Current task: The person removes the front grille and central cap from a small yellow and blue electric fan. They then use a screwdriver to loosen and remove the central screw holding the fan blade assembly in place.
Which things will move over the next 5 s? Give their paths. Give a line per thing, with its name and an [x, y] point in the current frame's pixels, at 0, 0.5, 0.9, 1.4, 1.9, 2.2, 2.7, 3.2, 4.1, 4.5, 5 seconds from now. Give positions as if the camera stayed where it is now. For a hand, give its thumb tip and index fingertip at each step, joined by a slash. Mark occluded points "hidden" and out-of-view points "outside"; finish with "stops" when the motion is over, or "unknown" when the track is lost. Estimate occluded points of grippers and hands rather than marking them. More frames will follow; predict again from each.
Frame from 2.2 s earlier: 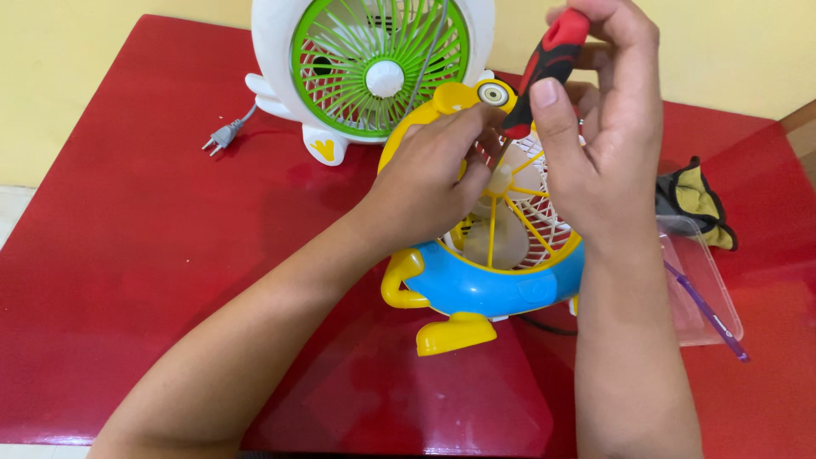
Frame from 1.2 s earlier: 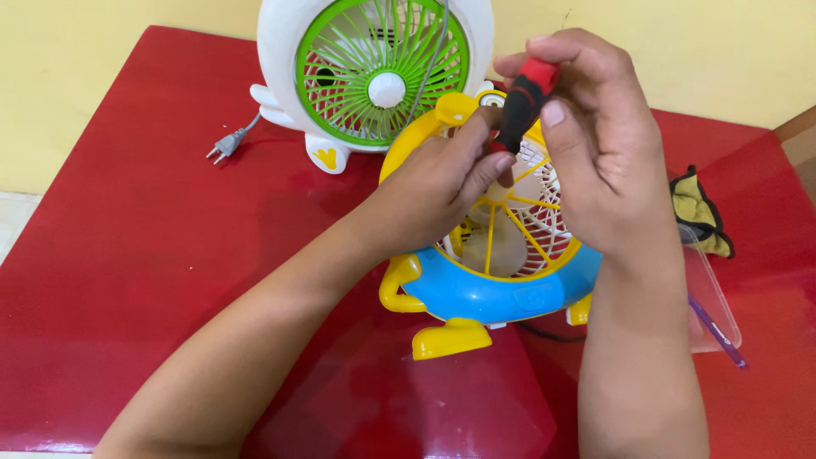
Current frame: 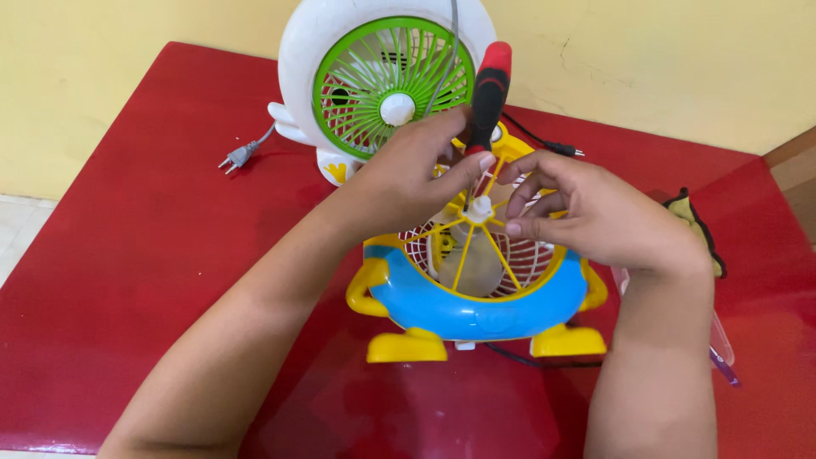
red and black screwdriver: [487, 106] [508, 119] [479, 103] [486, 115] [469, 112] [473, 126] [447, 122] [459, 124] [470, 132] [491, 146] [451, 121]
yellow and blue electric fan: [478, 245] [472, 252] [473, 249] [464, 246] stops
left hand: [494, 158]/[489, 135] [512, 176]/[481, 146] [500, 152]/[477, 67] [485, 103]/[482, 55] [505, 116]/[470, 55] [482, 95]/[493, 65] [500, 100]/[475, 92] [466, 90]/[482, 69] [467, 94]/[500, 95] [530, 149]/[495, 123] [502, 122]/[471, 108]
right hand: [514, 229]/[504, 193] [484, 209]/[481, 196] [485, 208]/[493, 202] [470, 209]/[482, 206] [470, 210]/[483, 204] [473, 210]/[486, 206] [473, 209]/[487, 205] [472, 211]/[485, 205] [474, 211]/[481, 204] [477, 210]/[475, 195] [474, 210]/[483, 202]

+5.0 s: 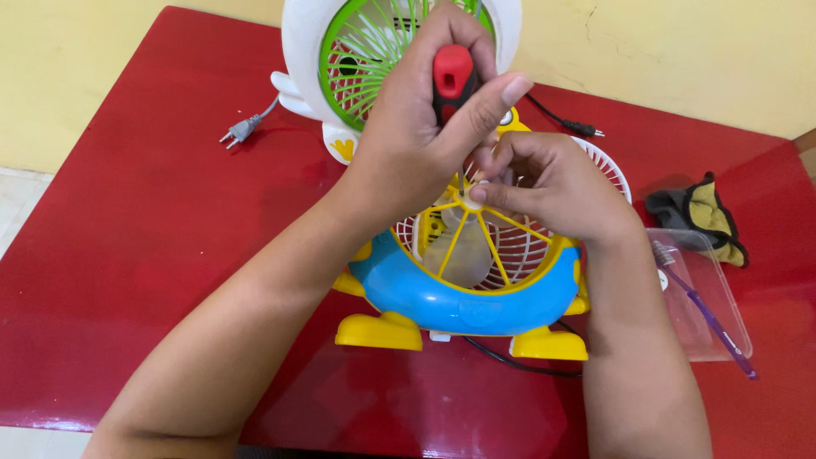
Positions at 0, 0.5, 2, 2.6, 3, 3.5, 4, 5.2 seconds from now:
red and black screwdriver: [454, 96] [514, 120] [499, 100] [496, 79] [490, 95] [493, 88] [467, 72] [469, 77]
yellow and blue electric fan: [468, 235] [465, 238] [450, 247] [454, 244] stops
left hand: [509, 96]/[476, 81] [553, 138]/[534, 76] [534, 118]/[489, 58] [514, 86]/[543, 33] [552, 108]/[519, 62] [510, 100]/[515, 56] [501, 68]/[489, 51] [509, 64]/[492, 32]
right hand: [478, 193]/[488, 185] [480, 194]/[479, 184] [459, 217]/[460, 188] stops

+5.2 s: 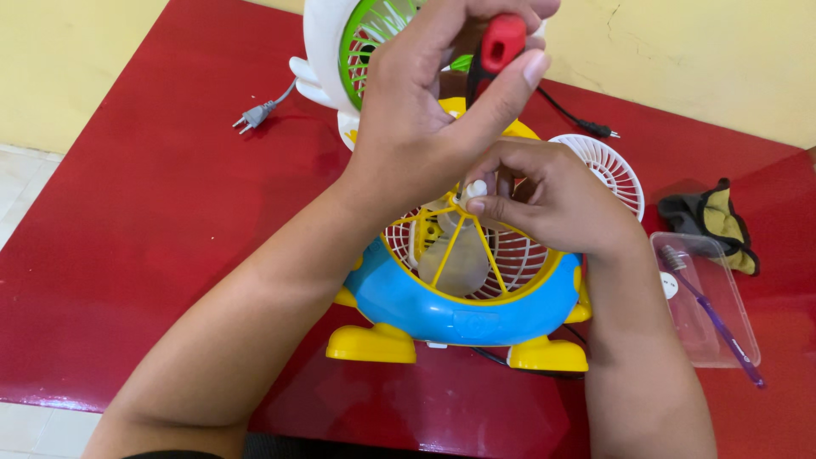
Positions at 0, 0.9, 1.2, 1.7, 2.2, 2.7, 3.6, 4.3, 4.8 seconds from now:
red and black screwdriver: [488, 71] [489, 79] [502, 92] [479, 74] [496, 75] [514, 89] [503, 85] [498, 69] [521, 110]
left hand: [530, 59]/[514, 26] [542, 73]/[515, 44] [486, 52]/[532, 30] [529, 76]/[499, 49] [541, 75]/[522, 47] [498, 76]/[534, 48] [541, 102]/[532, 51] [509, 84]/[533, 40] [555, 120]/[535, 89]

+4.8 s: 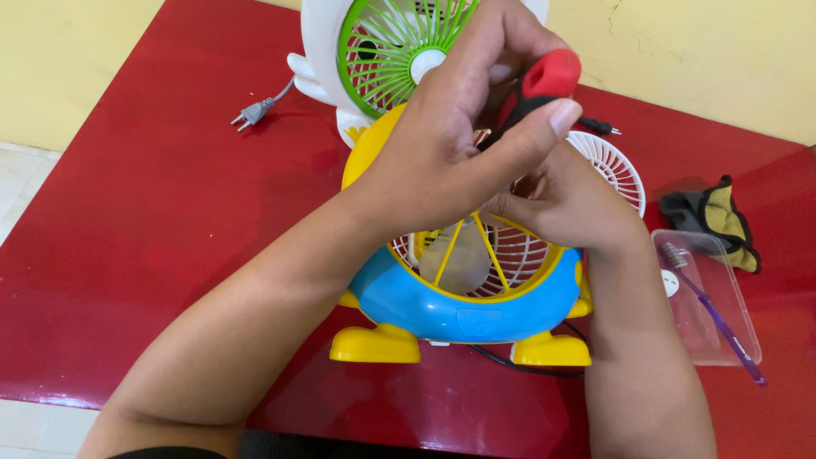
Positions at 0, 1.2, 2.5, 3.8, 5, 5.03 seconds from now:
red and black screwdriver: [525, 105] [500, 84] [498, 88] [446, 54] [479, 77] [484, 78]
yellow and blue electric fan: [465, 240] [465, 237] [465, 238] [476, 208] stops
small white plastic hub piece: hidden hidden hidden [481, 176] [625, 161] [640, 166]
left hand: [561, 115]/[540, 83] [551, 92]/[520, 43] [549, 85]/[531, 38] [515, 41]/[451, 15] [536, 62]/[484, 25] [539, 64]/[488, 24]
right hand: [477, 199]/[478, 172] [474, 204]/[472, 173] [477, 199]/[474, 175] [481, 189]/[479, 173] [629, 166]/[623, 157] [641, 173]/[634, 163]

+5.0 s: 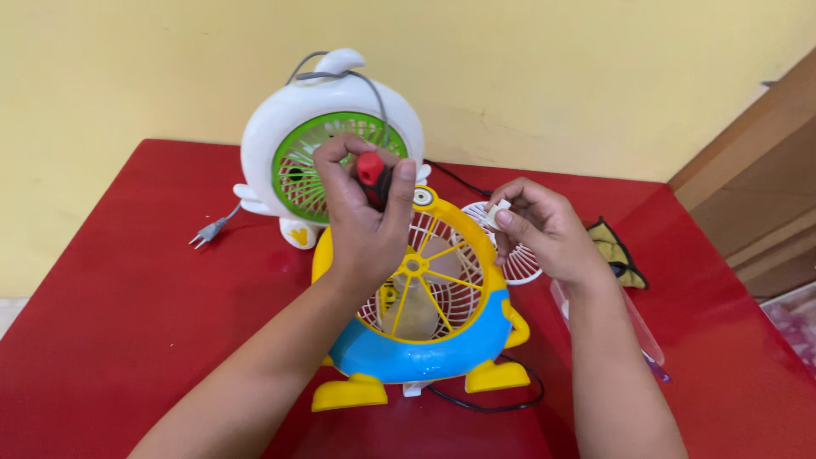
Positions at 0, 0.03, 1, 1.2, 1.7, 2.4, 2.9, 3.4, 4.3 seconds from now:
red and black screwdriver: [375, 181] [379, 181] [576, 189] [619, 175] [599, 209] [580, 250] [573, 260] [579, 230] [596, 255]
small white plastic hub piece: [497, 213] [509, 215] [595, 270] [599, 269] [599, 249] [589, 258] [586, 258] [595, 230] [594, 210]
clear plastic container: [631, 329] [631, 329] [631, 329] [631, 329] [631, 329] [631, 329] [631, 329] [586, 294] [585, 293]
left hand: [408, 166]/[370, 152] [411, 167]/[373, 151] [605, 194]/[589, 169] [639, 186]/[624, 166] [615, 220]/[604, 196] [592, 262]/[597, 248] [589, 259]/[598, 249] [593, 234]/[589, 225] [593, 209]/[580, 203]
right hand: [500, 216]/[496, 211] [509, 219]/[505, 214] [590, 275]/[599, 268] [594, 273]/[603, 264] [598, 253]/[598, 240] [591, 247]/[598, 232] [595, 245]/[597, 235] [597, 274]/[596, 258] [603, 278]/[602, 264]

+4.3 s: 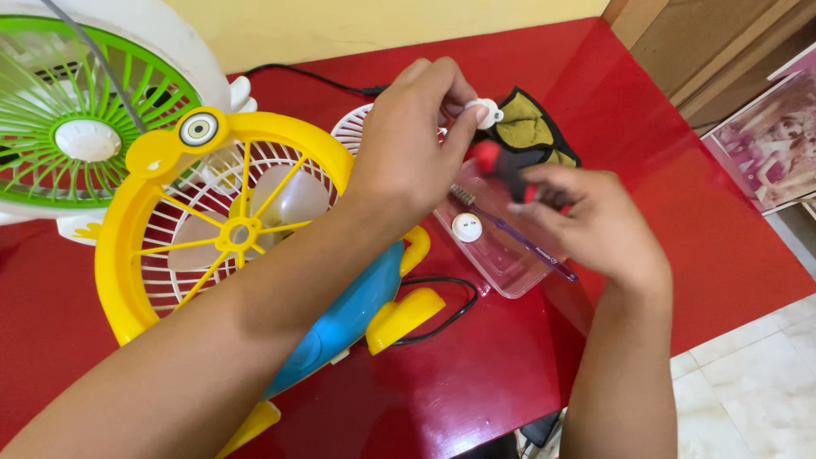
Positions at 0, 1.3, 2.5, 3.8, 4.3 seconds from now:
red and black screwdriver: [507, 172] [567, 130] [553, 129] [586, 125] [584, 136]
small white plastic hub piece: [486, 112] [479, 187] [479, 189] [492, 165] [491, 168]
left hand: [485, 110]/[464, 104] [476, 181]/[471, 167] [478, 189]/[472, 180] [494, 166]/[481, 155] [493, 168]/[477, 164]
right hand: [518, 205]/[517, 183] [522, 147]/[528, 143] [556, 125]/[598, 79] [590, 121]/[642, 78] [606, 110]/[644, 78]

